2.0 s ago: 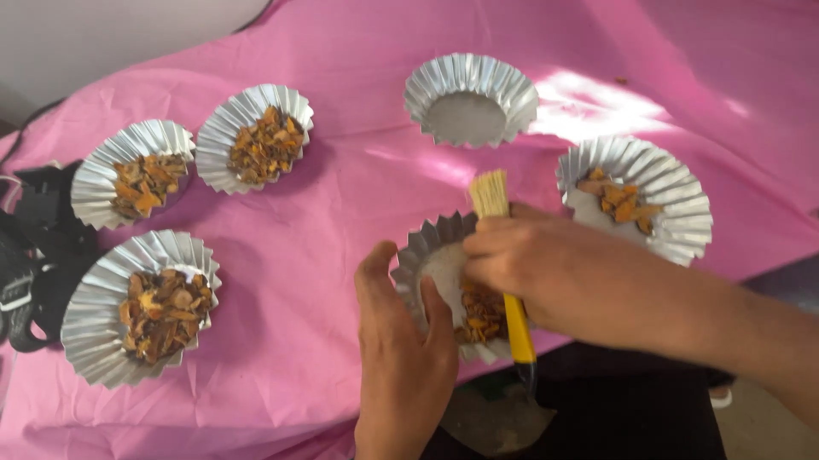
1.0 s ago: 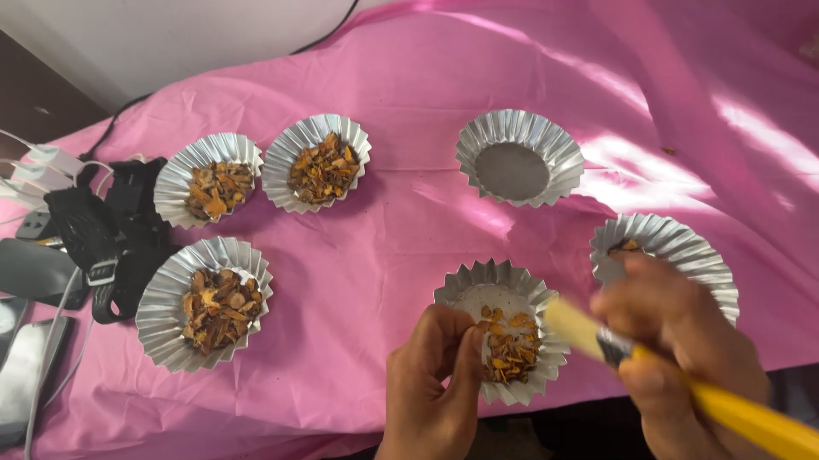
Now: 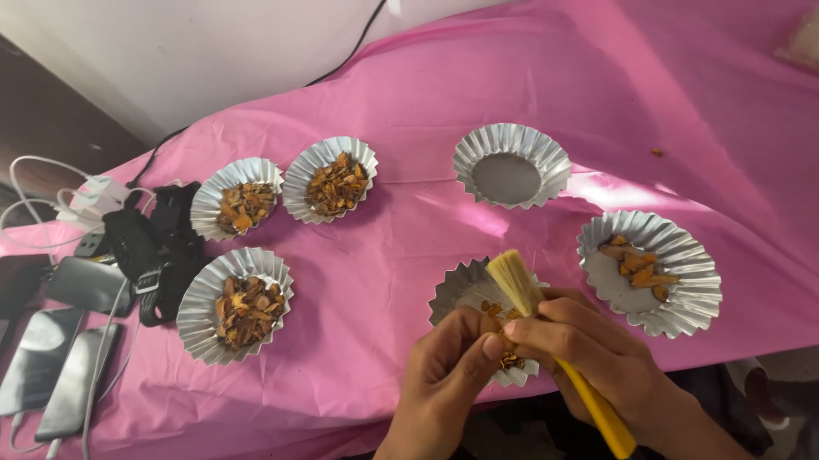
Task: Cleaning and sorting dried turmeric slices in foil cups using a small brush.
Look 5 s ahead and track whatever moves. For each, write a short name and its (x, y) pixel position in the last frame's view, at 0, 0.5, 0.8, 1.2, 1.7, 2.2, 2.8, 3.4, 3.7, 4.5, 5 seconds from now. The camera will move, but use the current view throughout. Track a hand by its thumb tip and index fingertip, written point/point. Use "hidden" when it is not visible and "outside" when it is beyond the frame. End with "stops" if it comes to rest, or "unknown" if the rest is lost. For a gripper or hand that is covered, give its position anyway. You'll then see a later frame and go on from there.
yellow-handled brush: (567, 364) (593, 364) (604, 368) (639, 392) (726, 292) (573, 312) (554, 309) (560, 335) (593, 342) (615, 389) (588, 368)
dried turmeric slice: (502, 333) (504, 344) (490, 337) (499, 336) (653, 255) hidden hidden hidden hidden hidden hidden
dried turmeric slice: hidden hidden hidden hidden hidden hidden (509, 314) (486, 328) (477, 317) (472, 316) (502, 344)
left hand: (497, 339)/(490, 359) (499, 357)/(500, 361) (491, 348)/(483, 362) (498, 347)/(493, 363) (442, 323)/(445, 311) (452, 326)/(452, 302) (453, 330)/(454, 313) (485, 337)/(493, 341) (472, 325)/(478, 337) (468, 326)/(473, 344) (495, 351)/(498, 348)
right hand: (528, 346)/(512, 327) (515, 342)/(516, 349) (533, 334)/(532, 307) (575, 366)/(564, 338) (666, 275)/(673, 284) (557, 326)/(518, 295) (519, 326)/(518, 320) (495, 331)/(495, 321) (540, 313)/(517, 299) (567, 352)/(547, 335) (530, 347)/(518, 341)

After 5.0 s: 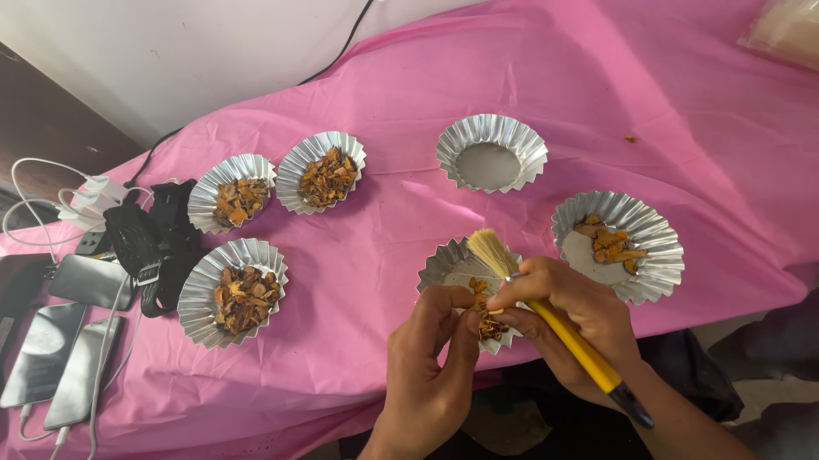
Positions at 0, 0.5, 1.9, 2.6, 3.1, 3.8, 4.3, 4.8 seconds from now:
yellow-handled brush: (559, 327) (568, 333) (688, 249) (514, 298) (538, 278) (662, 354) (640, 341) (595, 335)
dried turmeric slice: (482, 309) (476, 310) (629, 232) hidden hidden hidden hidden hidden
dried turmeric slice: hidden hidden hidden hidden (493, 284) (493, 298) (503, 307) (514, 307)
left hand: (475, 316)/(479, 314) (479, 322)/(470, 330) (437, 299)/(428, 277) (422, 308)/(415, 279) (458, 302)/(452, 281) (487, 302)/(480, 326) (493, 314)/(491, 334) (500, 314)/(511, 320)
right hand: (507, 311)/(497, 307) (508, 314)/(502, 291) (658, 244)/(629, 230) (517, 300)/(486, 309) (505, 294)/(499, 279) (672, 353)/(592, 295) (579, 292)/(554, 288) (534, 306)/(525, 304)

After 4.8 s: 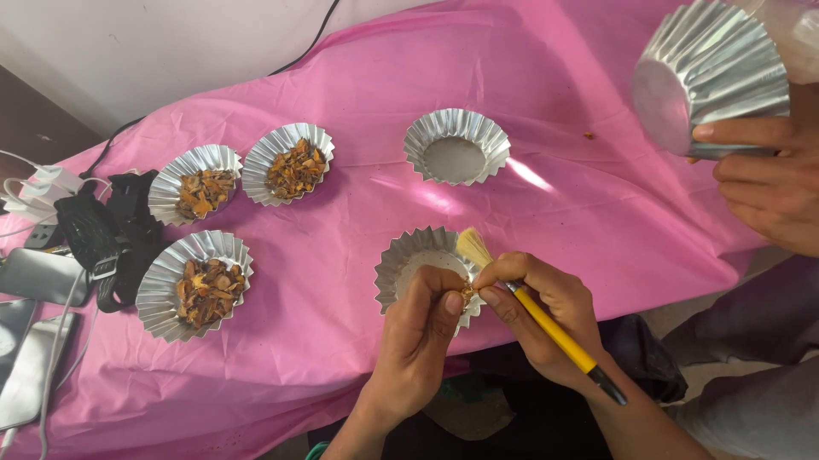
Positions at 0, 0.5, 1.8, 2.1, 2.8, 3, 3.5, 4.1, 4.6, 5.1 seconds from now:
yellow-handled brush: (540, 317) (543, 308) (708, 366) outside outside outside outside (577, 356) (527, 324) (548, 324)
foil cup with small turmeric bits: (431, 277) (431, 277) (431, 277) (431, 277) (431, 277) (431, 277) (431, 277) (442, 265) (435, 267) (435, 267)
dried turmeric slice: (467, 291) (474, 273) hidden hidden hidden hidden hidden hidden hidden hidden
left hand: (452, 298)/(464, 304) (472, 282)/(468, 294) (411, 295)/(413, 286) (395, 294)/(400, 278) (396, 292)/(392, 282) (399, 289)/(394, 278) (400, 283)/(398, 274) (401, 288)/(405, 272) (409, 288)/(413, 283) (426, 288)/(430, 283)
right hand: (485, 290)/(478, 289) (482, 274)/(479, 282) (656, 332)/(677, 319) (723, 197)/(697, 155) outside outside/(706, 149) outside/(701, 160) (534, 317)/(514, 317) (500, 296)/(506, 262) (522, 290)/(544, 275)

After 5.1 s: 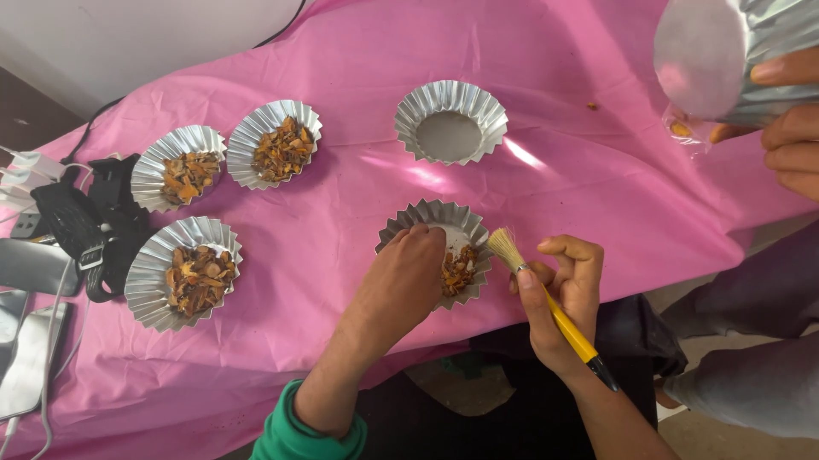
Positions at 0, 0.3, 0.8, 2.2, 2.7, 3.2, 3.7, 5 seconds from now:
yellow-handled brush: (553, 309) (556, 311) (560, 301) (551, 296) (525, 263) (490, 259) (500, 254) (520, 283)
dried turmeric slice: hidden hidden (443, 235) hidden hidden (444, 254) (446, 249) (428, 249)
left hand: (426, 271)/(430, 266) (428, 263)/(427, 259) (439, 242)/(432, 246) (421, 252)/(430, 251) (445, 254)/(447, 265) (440, 259)/(448, 269) (438, 258)/(435, 256) (423, 261)/(432, 270)
right hand: (526, 274)/(550, 258) (527, 269)/(535, 264) (527, 275)/(530, 255) (514, 272)/(507, 261) (488, 253)/(477, 234) (447, 255)/(444, 255) (459, 249)/(460, 251) (486, 269)/(472, 249)

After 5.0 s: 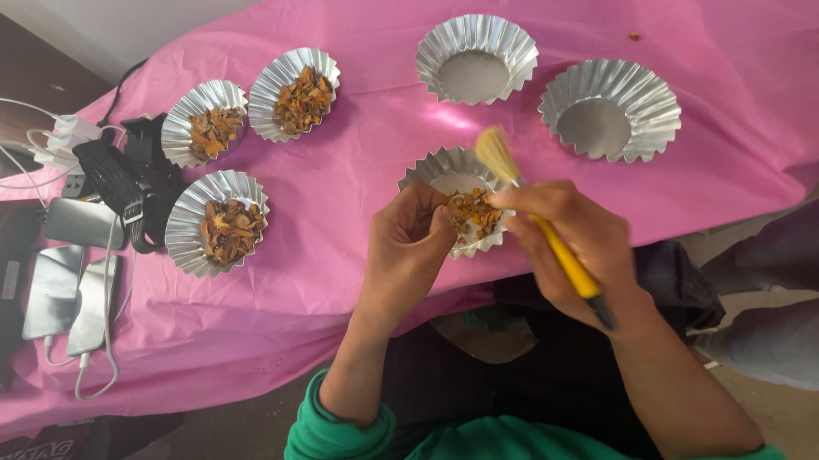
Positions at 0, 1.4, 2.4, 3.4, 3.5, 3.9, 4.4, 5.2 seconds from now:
yellow-handled brush: (548, 230) (542, 225) (618, 145) (548, 244) (547, 243) (543, 246) (539, 249) (710, 167)
foil cup with small turmeric bits: (456, 201) (456, 201) (456, 201) (384, 147) (374, 76) outside outside outside
dried turmeric slice: (450, 204) (485, 214) (587, 124) stops
left hand: (445, 213)/(454, 221) (473, 232)/(473, 236) (412, 217)/(398, 181) (324, 167)/(315, 140) (325, 112)/(316, 82) (495, 12)/outside outside (427, 63)/(420, 51)
right hand: (511, 217)/(495, 195) (502, 213)/(490, 196) (583, 113)/(572, 117) (522, 223)/(506, 224) (521, 227)/(507, 224) (521, 231)/(506, 230) (510, 238)/(501, 233) (639, 169)/(656, 131)

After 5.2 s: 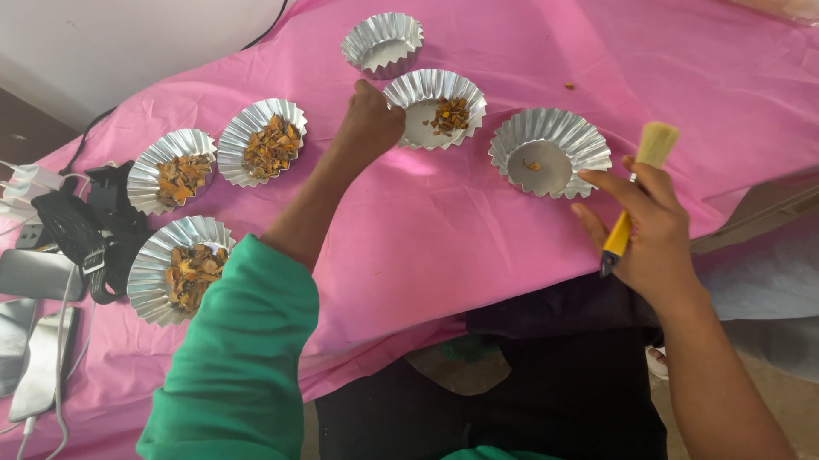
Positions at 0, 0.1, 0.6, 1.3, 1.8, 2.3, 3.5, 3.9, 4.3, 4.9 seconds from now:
yellow-handled brush: (633, 204) (617, 201) (614, 130) (518, 234) (485, 261) (445, 228) (423, 242) (458, 286) (436, 317) (415, 266)
wide fluted foil cup: (549, 152) (549, 152) (552, 98) (519, 207) stops
foil cup of large turmeric slices: (178, 268) (178, 268) (178, 268) (193, 261) (406, 263) (398, 255) (388, 262) stops
dried turmeric slice: hidden hidden hidden hidden hidden hidden (375, 249) (365, 250) (366, 248) (371, 265)
left hand: (387, 115)/(380, 104) (393, 121)/(386, 108) (372, 231)/(371, 245) (161, 308)/(172, 308) (350, 288)/(352, 275) (354, 282)/(352, 274) (366, 265)/(371, 271) (359, 262)/(369, 270) (354, 263)/(363, 273) (359, 271)/(371, 287)
right hand: (577, 207)/(585, 174) (566, 207)/(571, 178) (571, 140)/(575, 120) (487, 236)/(481, 230) (449, 275)/(439, 257) (457, 258)/(415, 243) (395, 248)/(388, 244) (437, 270)/(437, 251) (411, 300)/(403, 299) (400, 267)/(381, 256)

